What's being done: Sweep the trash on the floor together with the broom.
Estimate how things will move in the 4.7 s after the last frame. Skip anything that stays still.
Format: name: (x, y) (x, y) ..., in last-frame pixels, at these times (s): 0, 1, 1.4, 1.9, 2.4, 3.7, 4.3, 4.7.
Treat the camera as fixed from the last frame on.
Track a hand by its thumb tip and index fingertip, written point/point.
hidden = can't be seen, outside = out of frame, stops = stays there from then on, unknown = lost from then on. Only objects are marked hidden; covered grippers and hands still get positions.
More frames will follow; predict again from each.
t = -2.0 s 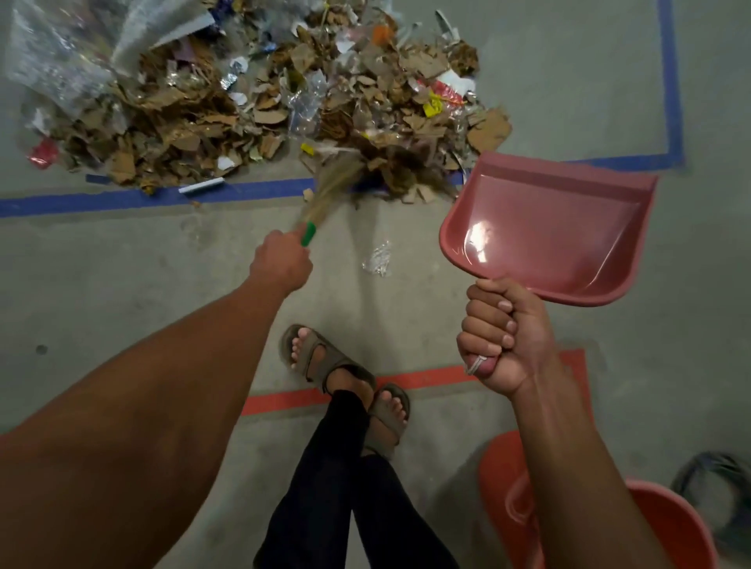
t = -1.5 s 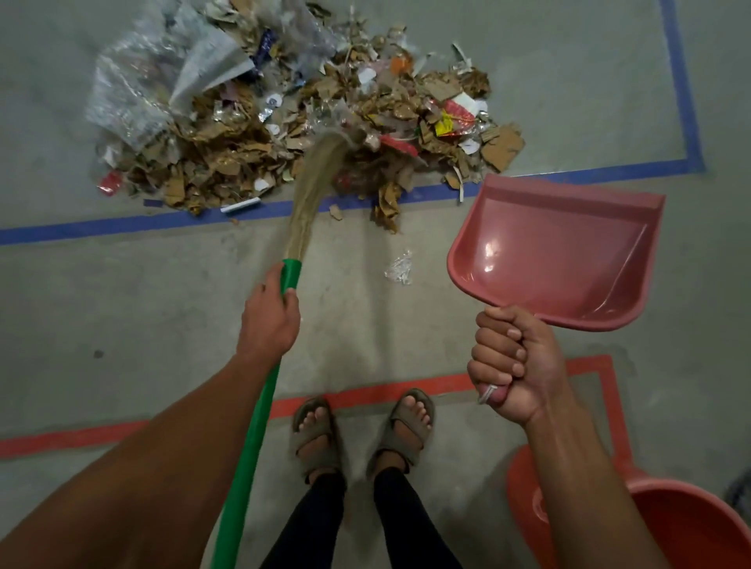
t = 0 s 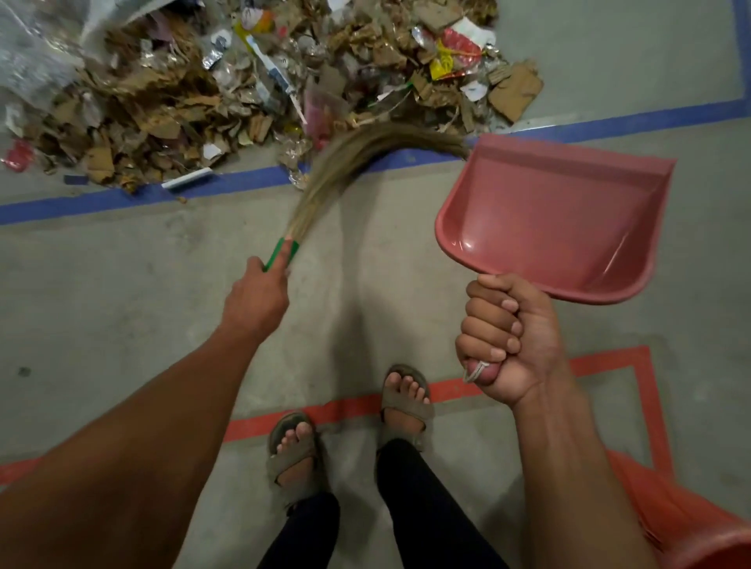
grass broom with green handle: (285, 246) (420, 196) (495, 224) (433, 161) (333, 131) (361, 151) (466, 188) (382, 115)
pink plastic dustpan: (553, 221) (649, 182) (725, 182) (662, 146) (602, 124) (624, 186) (728, 171) (678, 162)
pile of cardboard and plastic scraps: (246, 76) (270, 52) (270, 52) (265, 42) (218, 38) (222, 50) (222, 50) (206, 46)
left hand: (287, 270)/(287, 238) (414, 235)/(411, 186) (490, 253)/(504, 219) (436, 194)/(433, 155) (347, 158)/(325, 127) (372, 194)/(351, 137) (464, 224)/(467, 184) (392, 152)/(378, 113)
right hand: (478, 282)/(510, 308) (538, 241)/(572, 270) (614, 224)/(645, 253) (573, 199)/(601, 223) (519, 193)/(550, 214) (514, 262)/(552, 289) (615, 226)/(647, 254) (584, 224)/(614, 248)

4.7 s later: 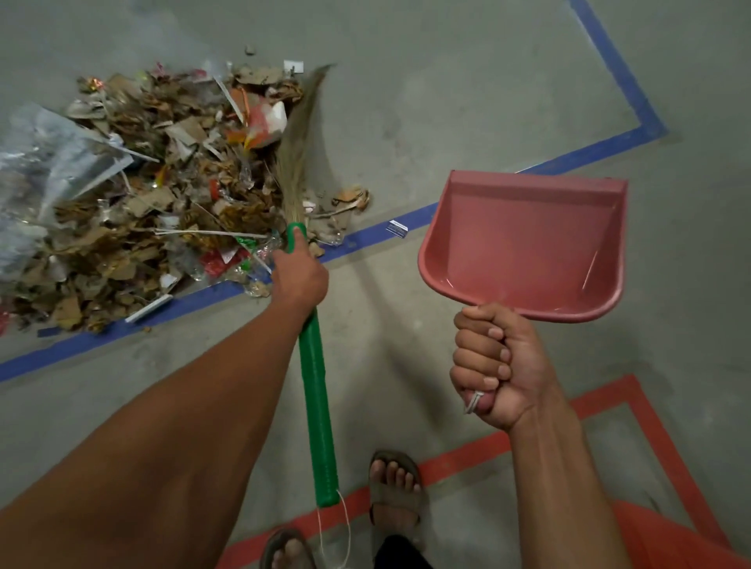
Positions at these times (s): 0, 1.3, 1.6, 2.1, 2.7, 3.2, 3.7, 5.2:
grass broom with green handle: (295, 231) (217, 280) (166, 277) (101, 306) (85, 312) (73, 301) (215, 206) (304, 267)
pink plastic dustpan: (524, 248) (421, 259) (352, 260) (299, 287) (244, 270) (203, 172) outside (396, 47)
pile of cardboard and plastic scraps: (153, 194) (136, 192) stops
left hand: (310, 260)/(292, 229) (229, 308)/(213, 275) (181, 302)/(160, 275) (127, 327)/(94, 301) (99, 334)/(73, 310) (73, 332)/(49, 303) (221, 243)/(200, 199) (299, 293)/(314, 259)
right hand: (464, 315)/(497, 333) (376, 337)/(410, 352) (317, 348)/(352, 357) (269, 383)/(311, 391) (220, 376)/(264, 378) (190, 321)/(242, 323) (309, 120)/(366, 122) (360, 135)/(391, 139)

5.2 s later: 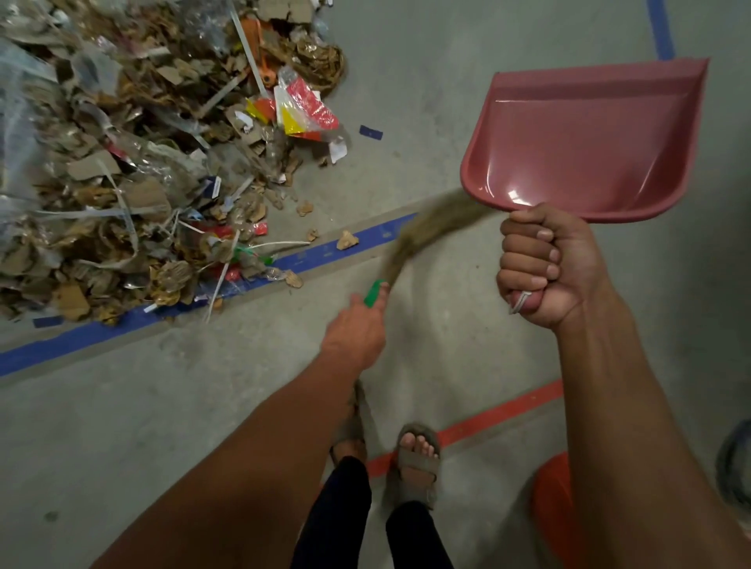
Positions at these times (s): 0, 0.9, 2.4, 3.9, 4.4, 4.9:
grass broom with green handle: (375, 291) (348, 166) (259, 114) (304, 241) (345, 279) (320, 324)
pink plastic dustpan: (581, 145) (452, 35) (359, 28) (441, 171) (456, 205) (448, 250)
pile of cardboard and plastic scraps: (141, 158) (141, 158) (87, 153) (88, 175) (107, 203) (107, 203)
left hand: (374, 319)/(384, 280) (361, 187)/(361, 161) (286, 142)/(255, 109) (331, 270)/(302, 230) (362, 307)/(347, 267) (331, 348)/(325, 314)
right hand: (512, 222)/(548, 236) (403, 136)/(442, 157) (344, 140)/(382, 143) (405, 261)/(439, 265) (422, 284)/(454, 289) (417, 324)/(447, 327)

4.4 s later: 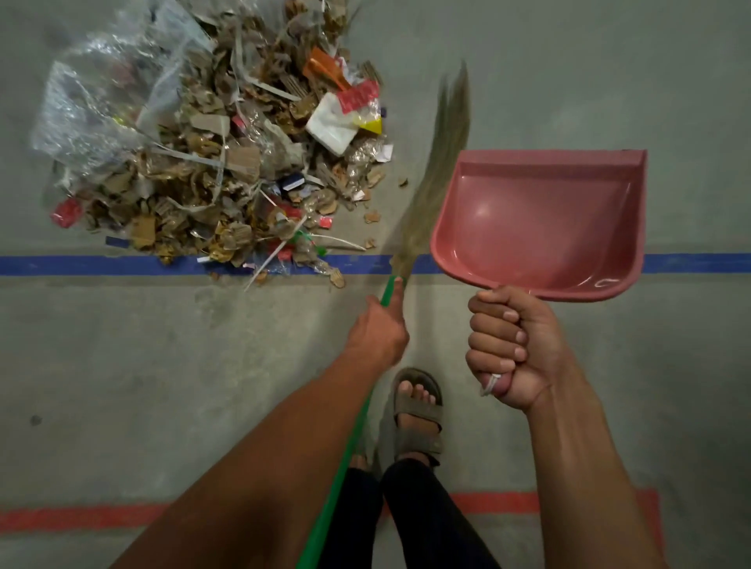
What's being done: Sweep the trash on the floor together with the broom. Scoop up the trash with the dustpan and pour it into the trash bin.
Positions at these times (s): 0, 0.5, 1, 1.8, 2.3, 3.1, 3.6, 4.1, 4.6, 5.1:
grass broom with green handle: (391, 285) (352, 319) (304, 310) (257, 367) (190, 322) (123, 266) (195, 274) (195, 258) (174, 221) (196, 285)
pink plastic dustpan: (541, 225) (517, 272) (484, 260) (400, 248) (331, 255) (261, 299) (298, 311) (280, 268) (258, 250) (257, 263)
pile of cardboard and plastic scraps: (217, 135) (217, 135) (196, 152) (150, 184) (121, 152) (134, 129) (134, 129) (170, 149) (179, 149) (173, 161)
left hand: (398, 318)/(397, 274) (354, 346)/(360, 311) (303, 339)/(303, 302) (244, 379)/(257, 348) (170, 334)/(178, 337) (142, 302)/(105, 293) (203, 296)/(188, 289) (197, 277)/(185, 270) (173, 239)/(158, 221) (186, 293)/(190, 276)
right hand: (477, 299)/(510, 316) (457, 341)/(489, 357) (433, 336)/(466, 348) (363, 327)/(396, 337) (303, 344)/(339, 349) (240, 368)/(269, 366) (292, 360)/(313, 357) (277, 316)/(297, 312) (249, 295)/(271, 292) (248, 306)/(271, 304)

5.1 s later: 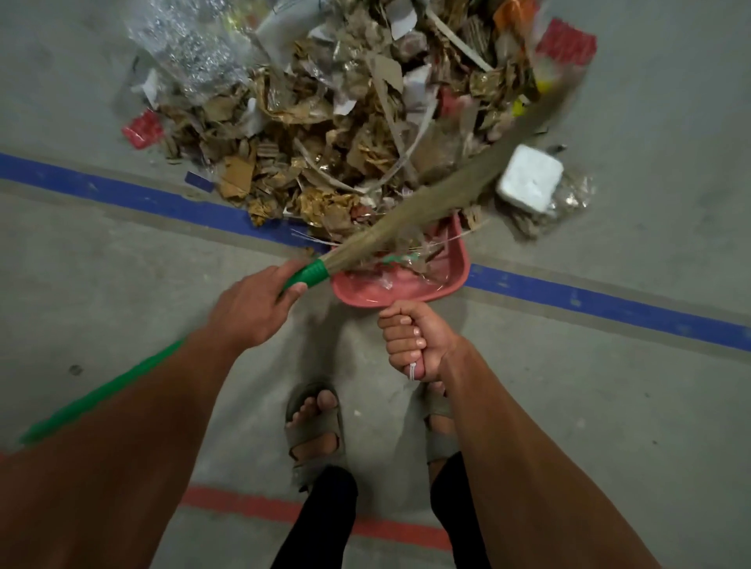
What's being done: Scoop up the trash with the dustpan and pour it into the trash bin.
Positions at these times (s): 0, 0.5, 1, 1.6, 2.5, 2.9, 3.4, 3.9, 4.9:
grass broom with green handle: (312, 273) (296, 280) (305, 256) (309, 282) (333, 303) (348, 345) (400, 494) outside outside
pink plastic dustpan: (400, 267) (401, 278) (409, 276) (422, 291) (436, 296) (493, 342) outside outside outside
pile of cardboard and plastic scraps: (340, 111) (334, 126) (337, 125) (338, 146) (347, 145) (347, 81) stops
left hand: (302, 283)/(304, 259) (285, 289)/(290, 263) (295, 266)/(295, 241) (299, 293)/(301, 270) (324, 317)/(328, 286) (329, 377)/(345, 321) (334, 540)/(412, 445) outside outside
right hand: (379, 319)/(408, 323) (377, 335)/(407, 339) (385, 341)/(414, 345) (396, 349)/(423, 358) (403, 352)/(434, 362) (438, 429)/(480, 450) outside outside outside

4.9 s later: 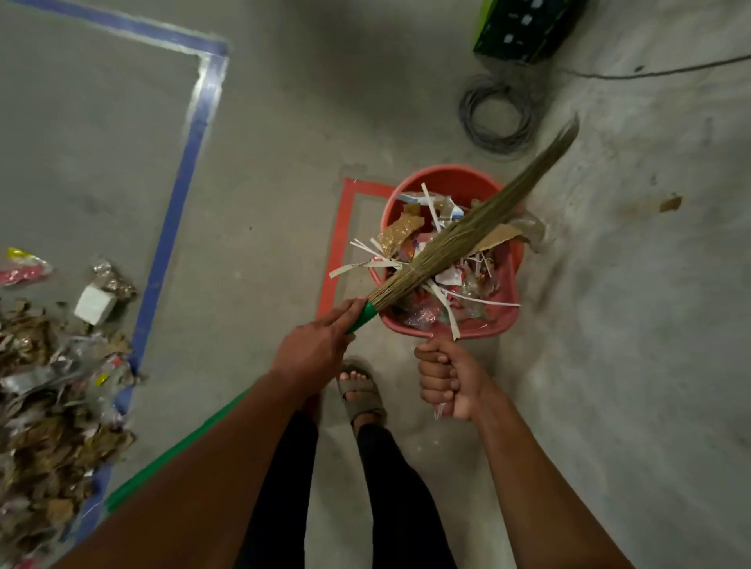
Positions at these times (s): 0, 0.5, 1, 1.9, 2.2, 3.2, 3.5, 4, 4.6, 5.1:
grass broom with green handle: (365, 312) (383, 271) (387, 255) (409, 243) (408, 240) (242, 338) (181, 359) (147, 323) (114, 336) (71, 317)
pink plastic dustpan: (452, 287) (460, 256) (459, 246) (477, 239) (500, 227) (316, 240) (216, 269) (129, 260) (66, 262) (42, 271)
pile of cardboard and plastic scraps: (56, 417) (56, 417) (56, 417) (56, 417) (56, 417) (56, 417) (56, 417) (56, 417) (56, 417) outside
left hand: (353, 331)/(363, 289) (369, 287)/(386, 252) (374, 270)/(386, 238) (405, 259)/(397, 235) (406, 255)/(396, 232) (242, 357)/(231, 333) (184, 377)/(169, 354) (155, 338)/(136, 319) (136, 347)/(105, 338) (78, 318)/(74, 321)
right hand: (417, 351)/(443, 360) (424, 301)/(447, 311) (427, 273)/(449, 275) (454, 281)/(475, 282) (475, 271)/(495, 275) (294, 299)/(311, 301) (207, 330)/(221, 331) (132, 314)/(145, 311) (87, 308)/(98, 301) (72, 314)/(83, 305)

